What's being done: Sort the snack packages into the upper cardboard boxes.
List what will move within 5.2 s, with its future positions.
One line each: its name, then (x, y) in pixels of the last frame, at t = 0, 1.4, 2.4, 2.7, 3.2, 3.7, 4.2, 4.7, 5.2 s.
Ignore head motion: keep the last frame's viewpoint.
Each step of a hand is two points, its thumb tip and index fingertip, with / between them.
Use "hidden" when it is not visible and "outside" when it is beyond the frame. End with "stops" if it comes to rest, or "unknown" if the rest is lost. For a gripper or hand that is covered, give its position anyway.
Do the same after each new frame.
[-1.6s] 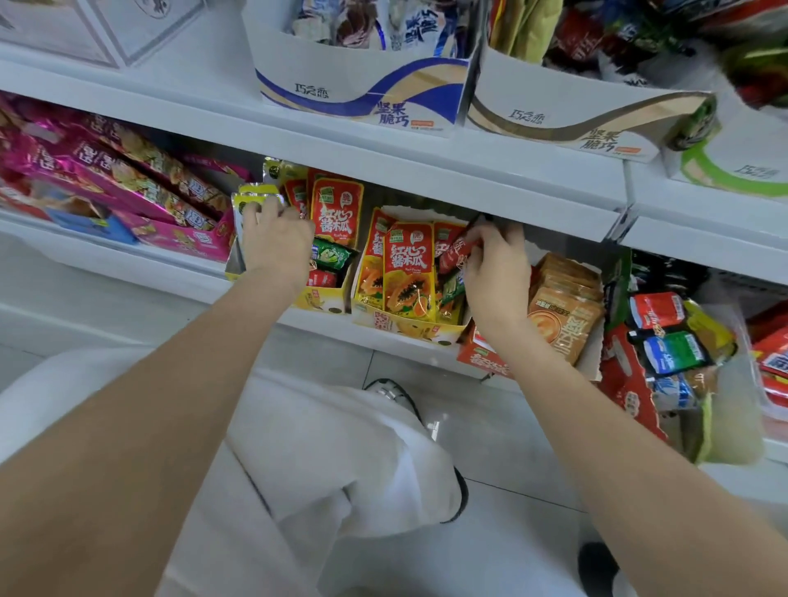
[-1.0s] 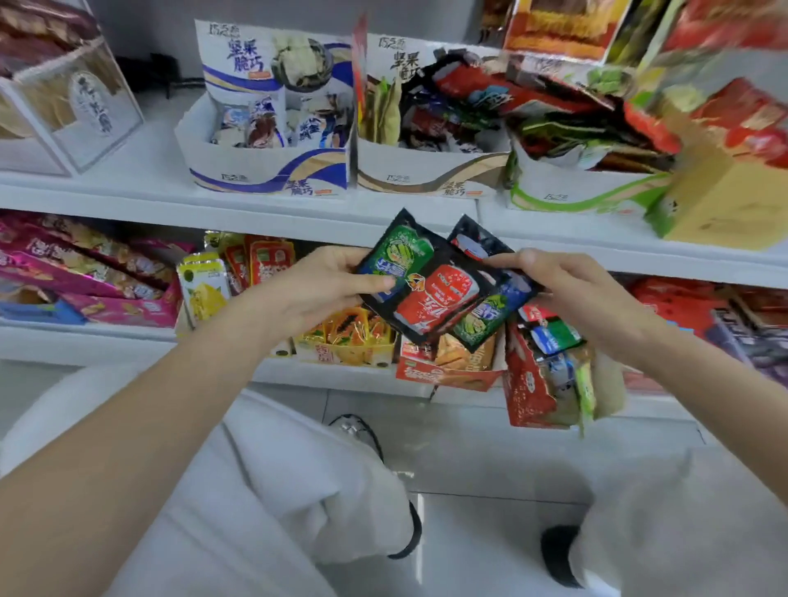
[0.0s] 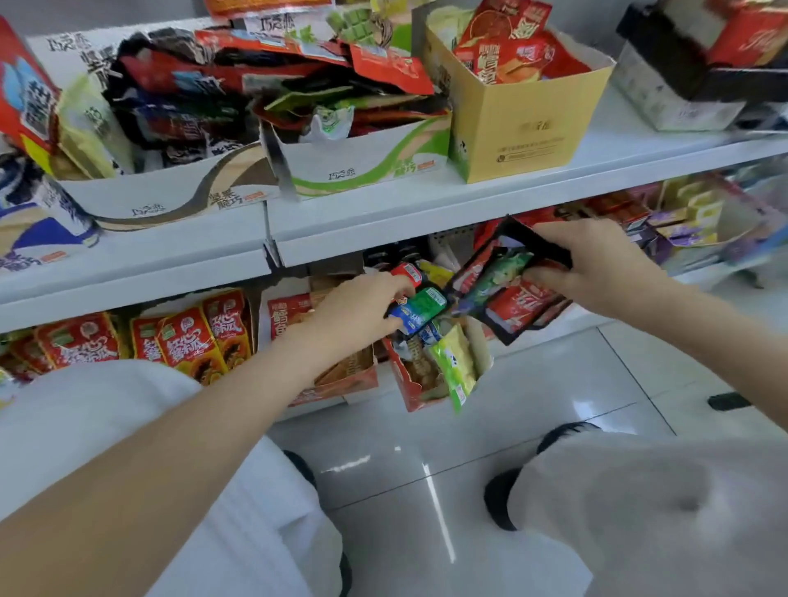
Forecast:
black soda candy packets: (507, 281) (518, 272) (515, 269) (524, 269) (506, 249) (437, 260) (410, 291) (399, 300) (418, 288)
left hand: (402, 317)/(417, 285) (406, 332)/(442, 267) (420, 329)/(435, 294) (423, 335)/(426, 313) (401, 330)/(403, 313) (393, 344)/(401, 332) (385, 368)/(387, 358) (393, 364)/(397, 350) (394, 326)/(399, 304)
right hand: (524, 275)/(523, 269) (557, 259)/(542, 250) (547, 260)/(534, 257) (545, 263)/(535, 256) (535, 242)/(516, 229) (475, 242)/(468, 235) (463, 287)/(432, 269) (398, 300)/(408, 277) (473, 321)/(477, 307)

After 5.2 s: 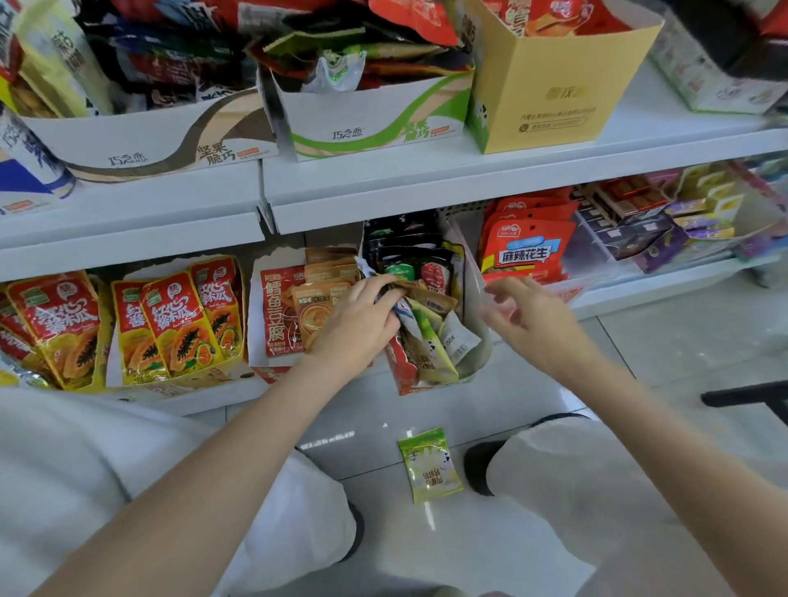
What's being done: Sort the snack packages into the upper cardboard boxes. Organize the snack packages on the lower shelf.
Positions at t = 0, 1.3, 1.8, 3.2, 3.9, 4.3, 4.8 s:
light green snack packet: (430, 465) (427, 467) (530, 389) (385, 294) outside outside outside
red fish tofu packets: (542, 16) (542, 16) (542, 16) (542, 16) (542, 16) (538, 15) outside
left hand: (394, 305)/(401, 282) (355, 345)/(371, 329) (443, 335)/(454, 316) (346, 264)/(353, 255) outside (546, 45)/outside outside
right hand: (479, 305)/(484, 291) (431, 469)/(434, 452) (531, 376)/(519, 314) (385, 309)/(399, 248) outside outside outside

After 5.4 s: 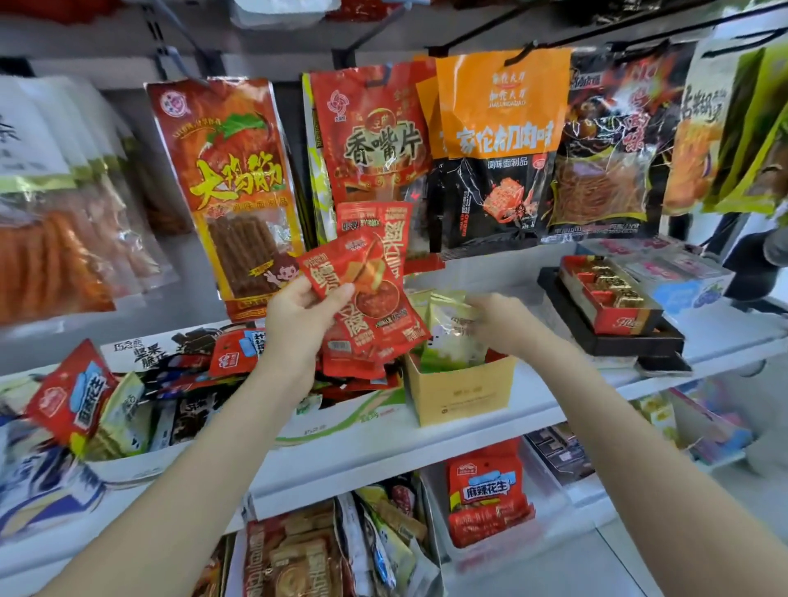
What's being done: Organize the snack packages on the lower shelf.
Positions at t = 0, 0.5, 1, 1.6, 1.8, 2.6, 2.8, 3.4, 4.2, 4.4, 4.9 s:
light green snack packet: (451, 330) (434, 331) stops
red fish tofu packets: (363, 293) (323, 501) outside outside outside outside outside outside outside outside (251, 595)
left hand: (350, 281)/(347, 268) (314, 475)/(315, 455) (218, 588)/(228, 571) (197, 582)/(213, 565) (205, 573)/(220, 561) outside outside outside/(225, 581) outside/(227, 580) (235, 580)/(229, 544) (235, 574)/(222, 542)
right hand: (479, 321)/(466, 302) (364, 426)/(356, 407) (298, 556)/(301, 569) (252, 596)/(255, 585) (235, 586)/(239, 579) (262, 554)/(246, 527) (257, 550)/(240, 525) (242, 570)/(240, 550) (321, 559)/(295, 543) (306, 578)/(292, 523) (308, 551)/(289, 522)

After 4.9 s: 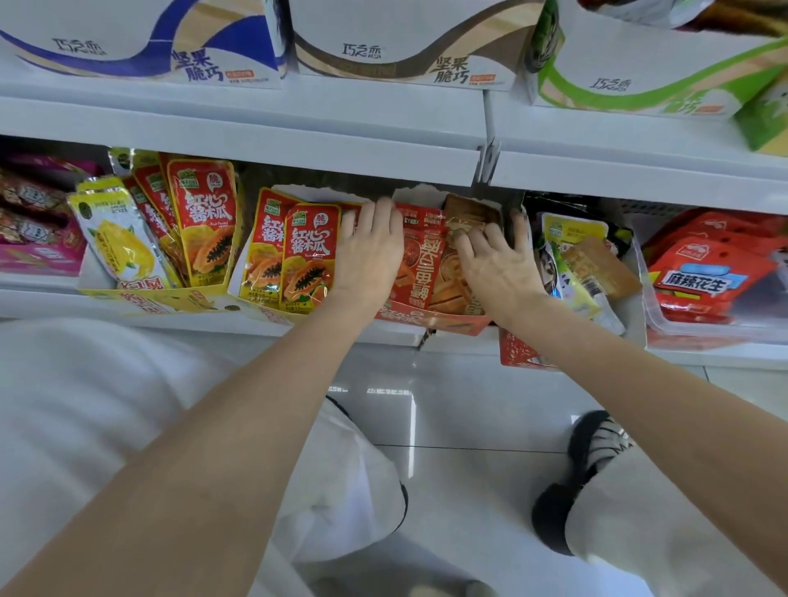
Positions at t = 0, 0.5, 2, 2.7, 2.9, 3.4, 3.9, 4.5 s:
left hand: (387, 256)/(380, 220) (387, 243)/(366, 209) outside outside outside outside outside outside
right hand: (486, 259)/(465, 225) (456, 277)/(450, 226) outside outside outside unknown

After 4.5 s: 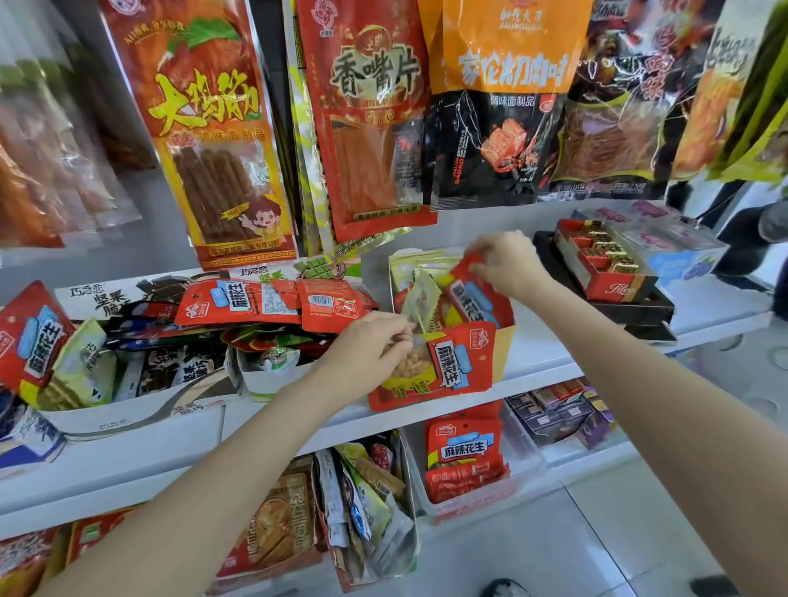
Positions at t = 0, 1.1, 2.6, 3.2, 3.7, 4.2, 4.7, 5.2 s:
red spicy peanut bag: (433, 366) (595, 373) (370, 511) (329, 515) (329, 511) (334, 502) (356, 496) (420, 476)
red spicy peanut bag: (474, 295) (680, 357) hidden hidden hidden hidden hidden hidden
single red fish tofu packet: (401, 300) (437, 313) (237, 539) (230, 513) (234, 509) stops
left hand: (408, 339)/(407, 349) (424, 296)/(440, 285) (218, 516)/(233, 507) (205, 485)/(208, 465) (232, 549)/(223, 510) (226, 557)/(235, 469) (223, 527)/(226, 516) (378, 520)/(377, 498)
right hand: (475, 257)/(469, 244) (590, 310)/(575, 296) (374, 489)/(365, 476) (316, 490)/(310, 480) (314, 489)/(306, 477) (314, 484)/(304, 472) (348, 481)/(337, 466) (424, 498)/(406, 462)

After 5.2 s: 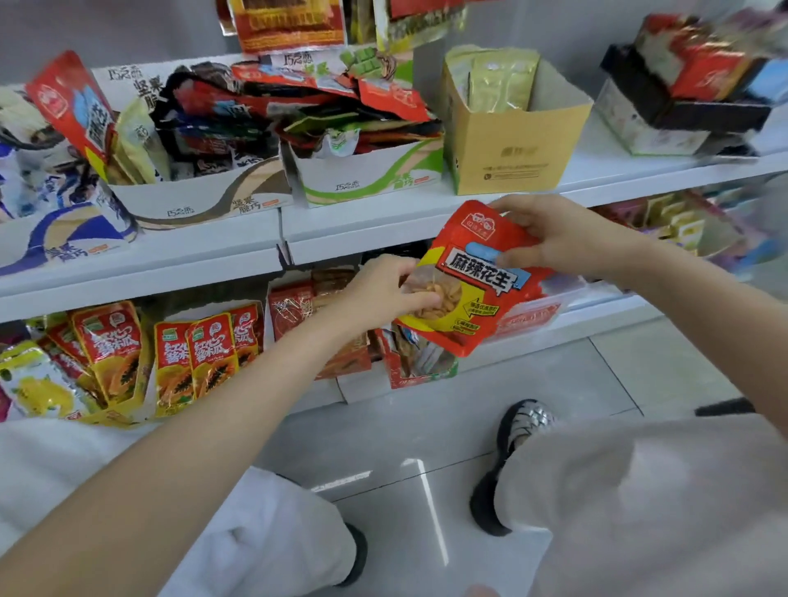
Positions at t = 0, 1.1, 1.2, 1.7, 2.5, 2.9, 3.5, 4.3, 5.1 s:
red spicy peanut bag: (474, 277) (598, 253) (594, 252) (595, 243) (534, 253) (512, 292) stops
pair of red fish tofu packets: hidden (515, 300) (515, 300) (514, 285) (446, 265) (452, 273) (371, 268) (331, 345) (328, 335)
left hand: (441, 295)/(437, 285) (493, 305)/(493, 290) (491, 298)/(491, 287) (500, 268)/(498, 267) (419, 256)/(417, 254) (427, 259)/(427, 257) (322, 252)/(320, 255) (305, 337)/(312, 336) (277, 348)/(288, 318)
right hand: (491, 265)/(475, 232) (623, 250)/(617, 237) (620, 249)/(614, 236) (618, 242)/(613, 230) (561, 235)/(554, 227) (566, 252)/(569, 225) (422, 252)/(413, 249) (337, 337)/(341, 320) (335, 305)/(333, 286)

